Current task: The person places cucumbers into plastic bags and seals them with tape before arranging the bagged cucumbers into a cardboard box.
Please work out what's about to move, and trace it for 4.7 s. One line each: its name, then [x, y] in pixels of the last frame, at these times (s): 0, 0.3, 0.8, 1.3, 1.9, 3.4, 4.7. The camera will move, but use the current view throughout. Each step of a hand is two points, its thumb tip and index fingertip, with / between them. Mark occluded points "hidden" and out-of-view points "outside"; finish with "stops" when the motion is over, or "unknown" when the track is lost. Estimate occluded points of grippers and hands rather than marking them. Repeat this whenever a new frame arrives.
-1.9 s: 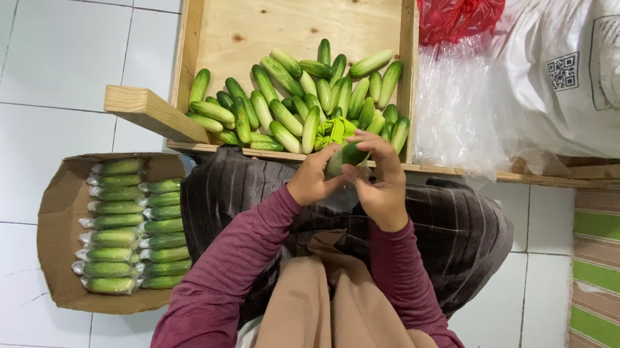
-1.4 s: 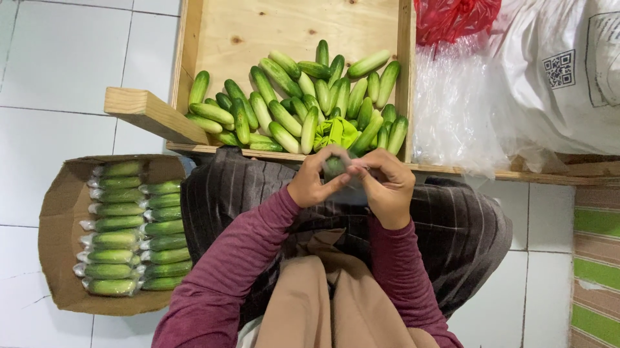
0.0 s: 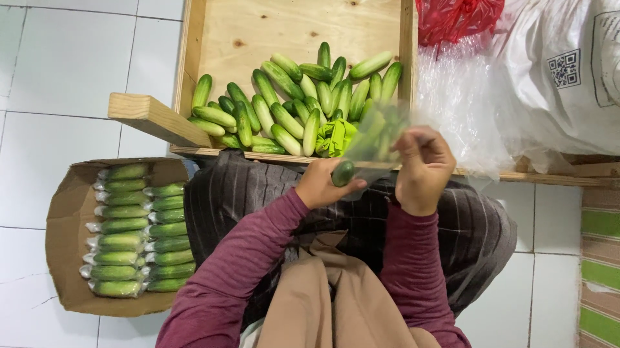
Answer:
green cucumber: [342, 174] [344, 175] [322, 156] [324, 159] [317, 156] [313, 155] [316, 164]
clear plastic bag: [370, 145] [379, 147] [315, 108] [317, 111] [312, 110] [311, 112] [299, 118]
left hand: [364, 185]/[349, 175] [365, 187]/[349, 181] [343, 152]/[341, 146] [338, 146]/[334, 142] [334, 141]/[327, 141] [303, 146]/[327, 140] [329, 138]/[325, 126]
right hand: [403, 131]/[404, 139] [442, 124]/[439, 122] [337, 170]/[344, 145] [336, 168]/[340, 160] [327, 175]/[333, 163] [318, 177]/[320, 165] [322, 177]/[318, 164]

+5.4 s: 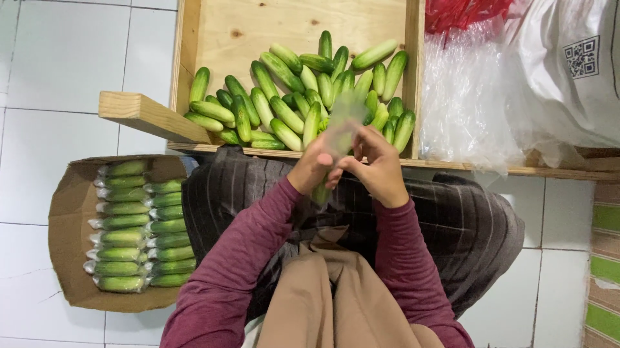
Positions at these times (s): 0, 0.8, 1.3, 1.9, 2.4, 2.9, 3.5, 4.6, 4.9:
green cucumber: [323, 181] [324, 188] [325, 193] [328, 176] [350, 178] [344, 149] [333, 150] [344, 167] [343, 168]
clear plastic bag: [338, 141] [353, 154] [359, 165] [357, 155] [349, 169] [341, 147] [330, 145] [344, 162] [344, 161]
left hand: [324, 160]/[355, 133] [359, 171]/[362, 171] [361, 177]/[356, 186] [355, 161]/[356, 157] [336, 142]/[336, 135] [327, 132]/[322, 128] [325, 136]/[325, 134] [352, 157]/[347, 148] [350, 159]/[345, 150]
right hand: [336, 160]/[347, 145] [352, 148]/[353, 119] [371, 140]/[372, 137] [407, 140]/[401, 139] [362, 138]/[364, 131] [328, 155]/[330, 154] [321, 159]/[323, 157] [351, 150]/[352, 146] [349, 151]/[352, 145]

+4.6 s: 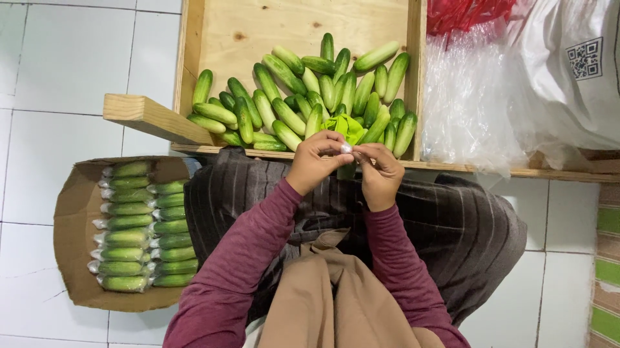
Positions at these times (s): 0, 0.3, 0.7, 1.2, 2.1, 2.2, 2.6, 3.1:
green cucumber: [346, 168] [345, 169] [349, 172] [345, 175] [347, 180] [352, 180] [355, 175] [354, 173]
clear plastic bag: [346, 162] [346, 162] [349, 166] [345, 169] [349, 174] [353, 174] [356, 171] [356, 170]
right hand: [352, 151]/[354, 147] [351, 152]/[353, 146] [351, 152]/[349, 139] [352, 152]/[350, 140] [359, 149]/[357, 149] [360, 147]/[359, 149] [362, 144]/[360, 149] [365, 145]/[362, 149]

